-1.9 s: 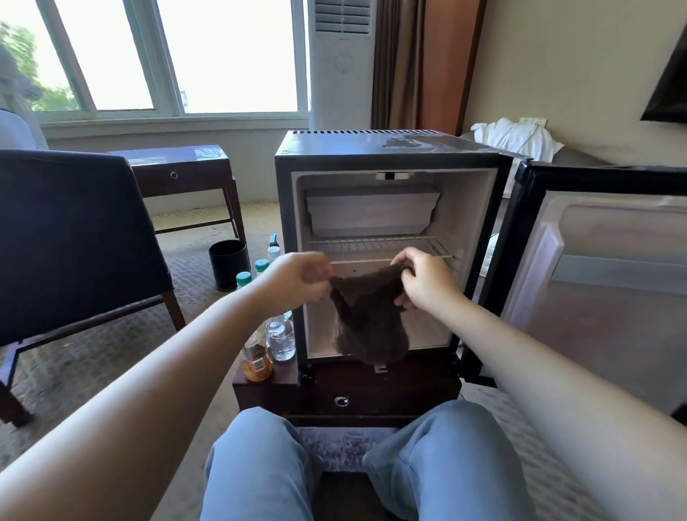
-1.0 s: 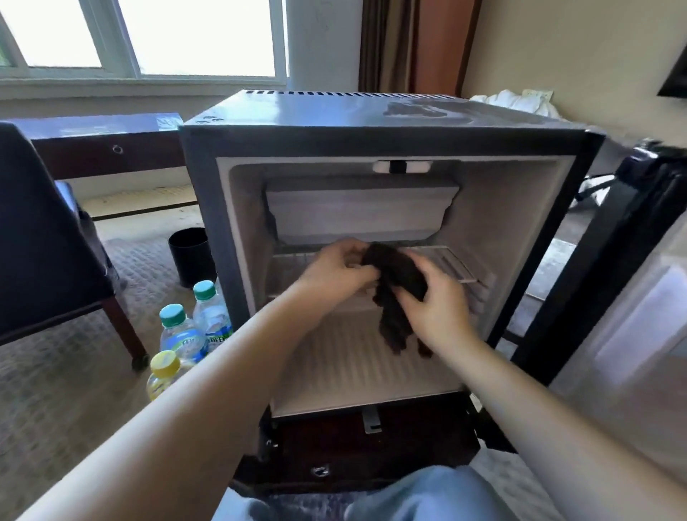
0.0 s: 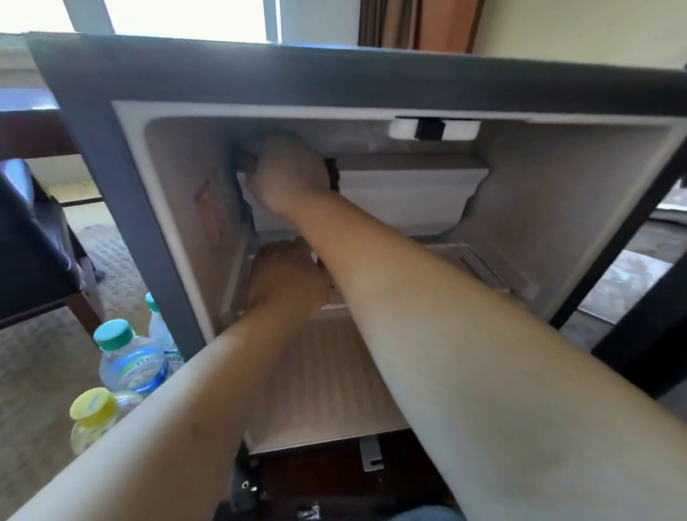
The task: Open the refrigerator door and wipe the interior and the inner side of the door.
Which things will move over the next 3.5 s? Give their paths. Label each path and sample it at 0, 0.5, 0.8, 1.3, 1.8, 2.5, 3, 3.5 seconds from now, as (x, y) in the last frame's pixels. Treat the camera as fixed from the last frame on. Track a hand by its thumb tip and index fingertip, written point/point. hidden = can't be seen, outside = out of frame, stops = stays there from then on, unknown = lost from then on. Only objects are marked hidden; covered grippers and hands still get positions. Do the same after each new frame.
dark brown cleaning cloth: (281, 167) (452, 152) (453, 197) (388, 205) (345, 217) (335, 150) (331, 123) (279, 145)
right hand: (248, 154)/(253, 153) (455, 169)/(455, 148) (443, 219)/(454, 200) (374, 223)/(375, 208) (336, 232)/(335, 219) (302, 151)/(299, 153) (318, 112)/(328, 104) (268, 146)/(272, 145)

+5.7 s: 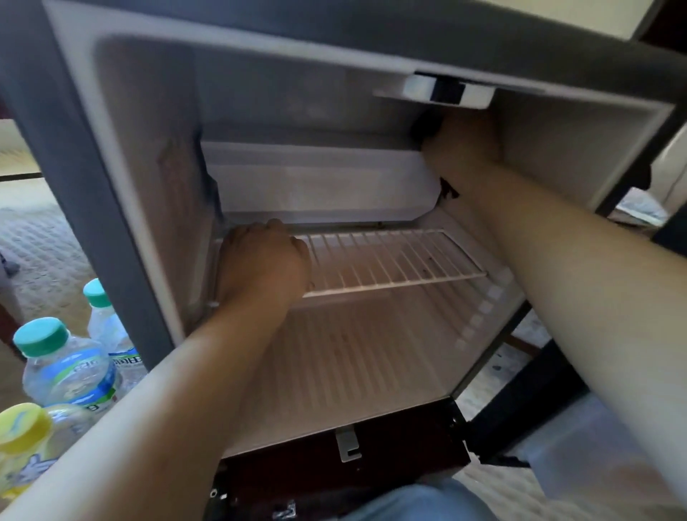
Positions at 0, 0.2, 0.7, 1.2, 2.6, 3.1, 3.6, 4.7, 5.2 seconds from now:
dark brown cleaning cloth: (429, 131) (432, 134) (354, 126) (292, 132) (202, 139) (218, 196) (222, 243) (223, 313) (473, 178)
left hand: (289, 231)/(277, 240) (289, 232)/(277, 242) (288, 225)/(276, 236) (309, 265)/(292, 259) unknown
right hand: (429, 118)/(434, 112) (439, 131)/(427, 120) (359, 116)/(351, 110) (301, 148)/(283, 127) (187, 116)/(197, 86) (199, 192)/(201, 156) (206, 235)/(195, 190) (221, 311)/(192, 290) (476, 207)/(461, 188)

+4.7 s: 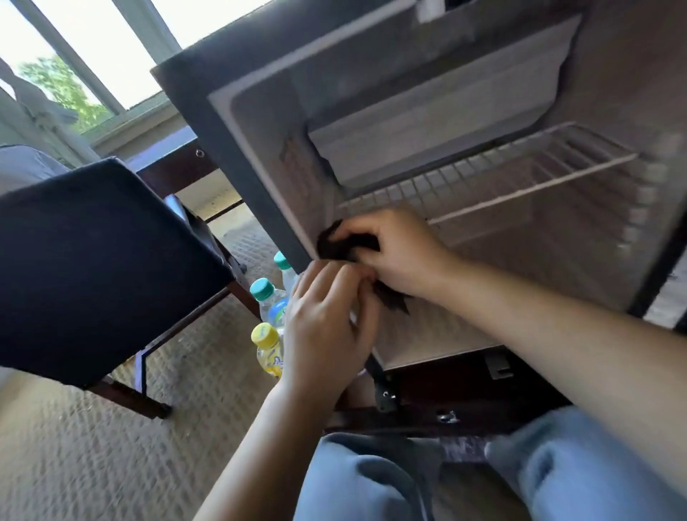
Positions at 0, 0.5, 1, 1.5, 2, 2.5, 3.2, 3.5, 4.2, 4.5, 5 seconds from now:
dark brown cleaning cloth: (349, 252) (574, 47) (590, 66) (624, 63) outside outside outside outside outside (588, 68) (588, 69)
left hand: (356, 281)/(363, 279) (446, 187)/(437, 177) (457, 167)/(435, 164) (452, 168)/(434, 166) (453, 166)/(437, 167) (454, 170)/(437, 170) (451, 164)/(434, 165) (450, 162)/(436, 165) (446, 166)/(432, 168) stops
right hand: (347, 250)/(326, 240) (586, 80)/(562, 65) (609, 128)/(611, 108) (654, 115)/(665, 115) outside outside outside outside (645, 8)/outside (600, 119)/(570, 81) (627, 104)/(602, 91)

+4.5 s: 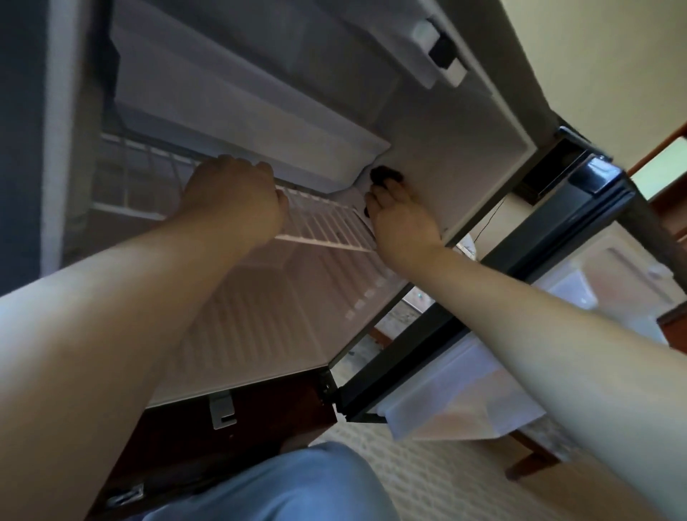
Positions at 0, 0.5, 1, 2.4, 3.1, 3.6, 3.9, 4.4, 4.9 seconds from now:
dark brown cleaning cloth: (384, 180) (381, 181) (368, 157) (241, 152) (384, 164) (384, 206) (336, 220) (276, 339) (223, 307)
left hand: (278, 180)/(258, 170) (275, 182)/(258, 173) (276, 180)/(260, 177) (242, 174)/(194, 167) (228, 178)/(192, 165) (227, 181)/(196, 168) (225, 273)/(224, 225) (148, 422)/(161, 374) (158, 414)/(158, 363)
right hand: (378, 217)/(371, 180) (389, 217)/(380, 201) (372, 149)/(360, 133) (242, 173)/(239, 157) (375, 211)/(375, 187) (380, 229)/(377, 220) (337, 246)/(326, 213) (271, 363)/(264, 329) (208, 332)/(202, 301)

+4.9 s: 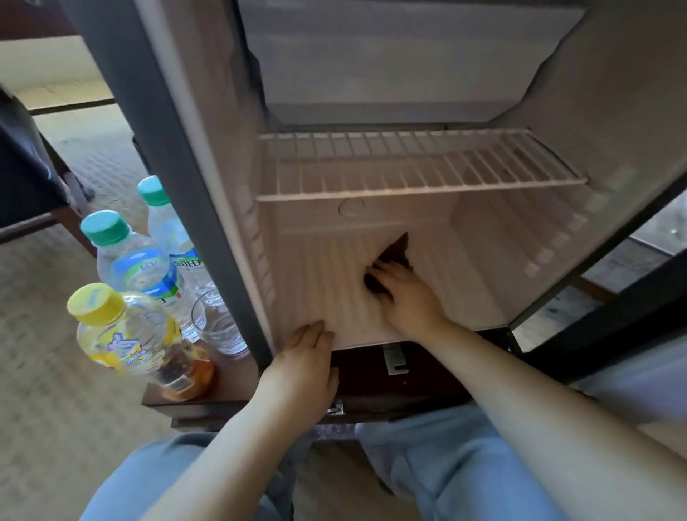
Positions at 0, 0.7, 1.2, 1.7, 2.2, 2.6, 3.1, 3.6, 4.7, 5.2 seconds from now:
dark brown cleaning cloth: (386, 266) (326, 318) (362, 309) (296, 318) (359, 296) (317, 263) (347, 419) (397, 395) (428, 269) (382, 232)
left hand: (341, 356)/(337, 315) (318, 367)/(306, 322) (325, 372)/(323, 333) (303, 379)/(303, 368) (298, 367)/(301, 365) (298, 363)/(303, 358) (316, 347)/(321, 350) (336, 348)/(333, 354) (376, 308)/(378, 314) (375, 315)/(378, 309)
right hand: (376, 290)/(368, 261) (316, 365)/(299, 320) (354, 323)/(352, 283) (306, 351)/(280, 317) (359, 286)/(358, 258) (300, 278)/(304, 253) (339, 399)/(332, 378) (413, 364)/(388, 347) (427, 279)/(431, 250) (386, 236)/(388, 217)

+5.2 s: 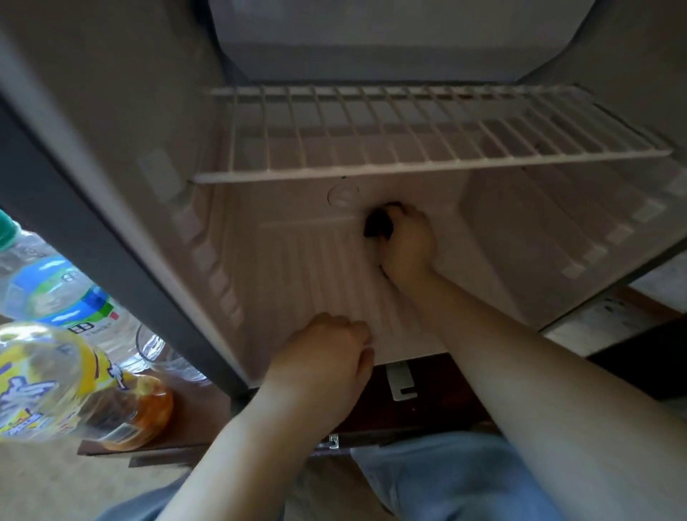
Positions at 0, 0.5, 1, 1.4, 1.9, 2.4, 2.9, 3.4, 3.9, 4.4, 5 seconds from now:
dark brown cleaning cloth: (380, 223) (279, 250) (324, 502) outside outside (380, 519) (398, 338) (395, 254) (470, 267) (481, 400) (416, 289)
left hand: (377, 332)/(380, 322) (310, 387)/(310, 372) (235, 470)/(229, 483) (256, 430)/(262, 458) (281, 436)/(280, 443) (235, 431)/(239, 439) (317, 359)/(322, 347) (335, 316)/(339, 315) (335, 335)/(346, 329) (342, 427)/(357, 414) (357, 346)/(363, 320)
right hand: (384, 229)/(386, 206) (279, 245)/(263, 237) (310, 491)/(283, 473) (355, 508)/(356, 467) (340, 513)/(338, 474) (375, 476)/(370, 442) (378, 300)/(397, 263) (364, 234)/(358, 217) (460, 284)/(460, 259) (502, 391)/(478, 354) (408, 269)/(401, 242)

